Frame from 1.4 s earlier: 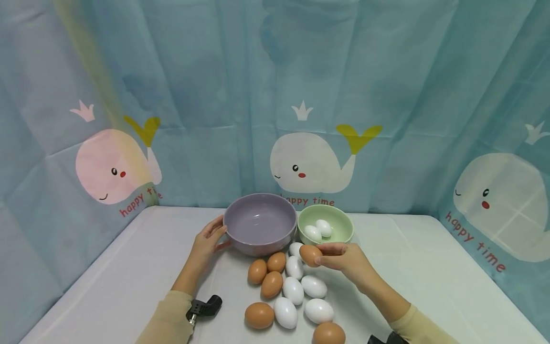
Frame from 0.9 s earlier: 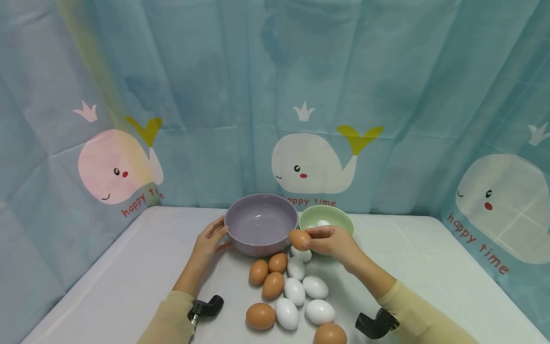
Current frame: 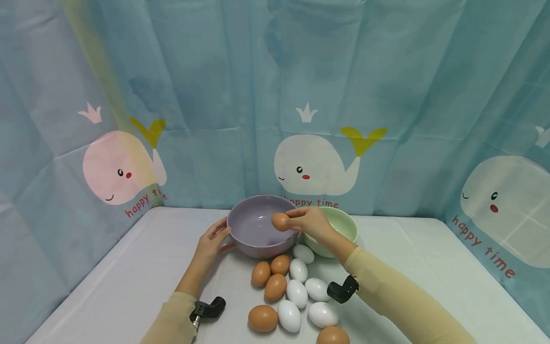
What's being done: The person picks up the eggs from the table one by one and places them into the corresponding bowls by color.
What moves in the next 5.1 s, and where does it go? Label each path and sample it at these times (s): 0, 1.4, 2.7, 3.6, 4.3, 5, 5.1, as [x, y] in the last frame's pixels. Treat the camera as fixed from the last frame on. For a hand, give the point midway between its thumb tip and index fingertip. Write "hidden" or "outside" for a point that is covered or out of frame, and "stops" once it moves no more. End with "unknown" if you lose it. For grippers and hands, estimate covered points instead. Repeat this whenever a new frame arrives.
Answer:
brown egg: [281, 222] [261, 227] [262, 236] stops
right hand: [279, 219] [256, 227] [257, 235] [258, 232] [283, 228] [309, 254] [310, 257]

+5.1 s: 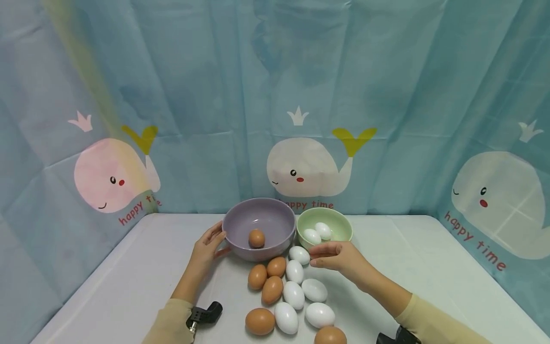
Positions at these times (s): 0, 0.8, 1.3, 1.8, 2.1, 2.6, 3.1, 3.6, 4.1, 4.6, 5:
white egg: [315, 290] [315, 290] [315, 290] [314, 290] [314, 290] [314, 290] [313, 290] [313, 290] [314, 280] [317, 261] [320, 251]
right hand: [305, 258] [308, 276] [310, 286] [310, 290] [310, 291] [310, 291] [309, 291] [309, 291] [310, 281] [313, 262] [315, 249]

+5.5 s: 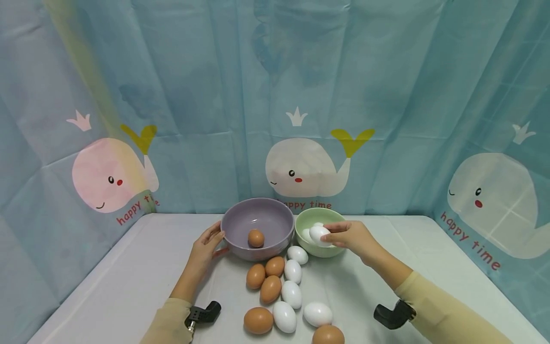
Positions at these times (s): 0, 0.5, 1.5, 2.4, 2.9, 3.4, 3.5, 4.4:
white egg: [321, 235] [319, 227] [313, 222] [311, 223] [311, 225] [309, 227] stops
right hand: [316, 234] [315, 225] [308, 220] [307, 221] [305, 225] [303, 229] stops

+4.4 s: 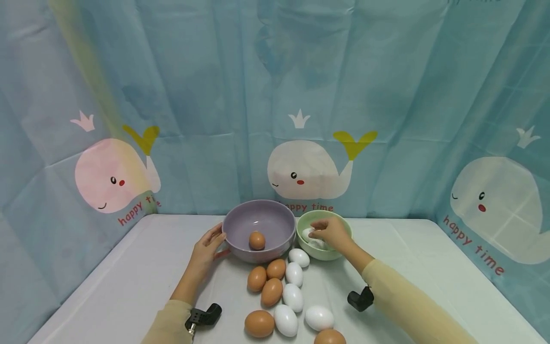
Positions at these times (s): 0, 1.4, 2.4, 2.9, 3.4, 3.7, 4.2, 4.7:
right hand: [305, 231] [323, 258] [322, 280] [319, 290] [317, 298] [316, 302] [315, 308] [315, 311]

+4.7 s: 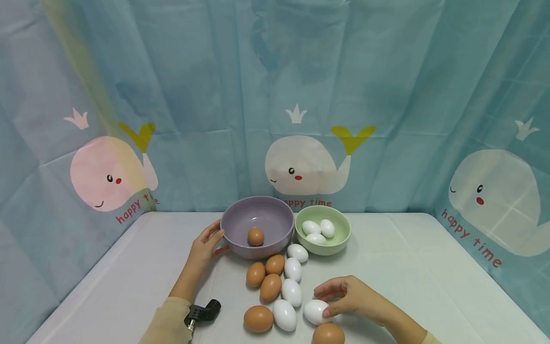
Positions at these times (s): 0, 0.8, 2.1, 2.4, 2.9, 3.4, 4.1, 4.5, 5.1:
white egg: [317, 312] [317, 312] [322, 264] [319, 248] [318, 232] [312, 226] [310, 225] [308, 226] [307, 229]
right hand: [314, 306] [314, 311] [320, 262] [317, 246] [314, 231] [308, 223] [304, 222] [303, 224] [302, 229]

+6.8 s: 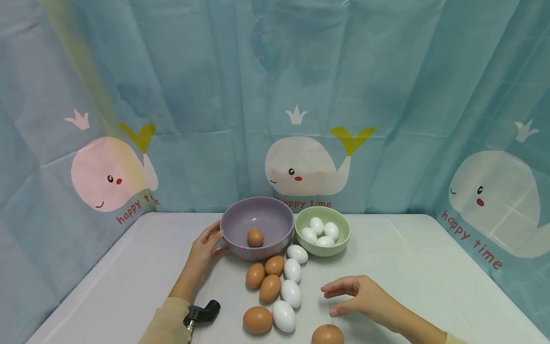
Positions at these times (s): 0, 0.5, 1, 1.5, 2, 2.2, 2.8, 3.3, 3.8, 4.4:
brown egg: [327, 336] [327, 336] [328, 338] [321, 326] [300, 262] [295, 246] [278, 223] [267, 217] [263, 219] [262, 228]
right hand: [322, 304] [330, 333] [325, 338] [317, 323] [297, 260] [290, 245] [273, 220] [261, 216] [256, 218] [257, 226]

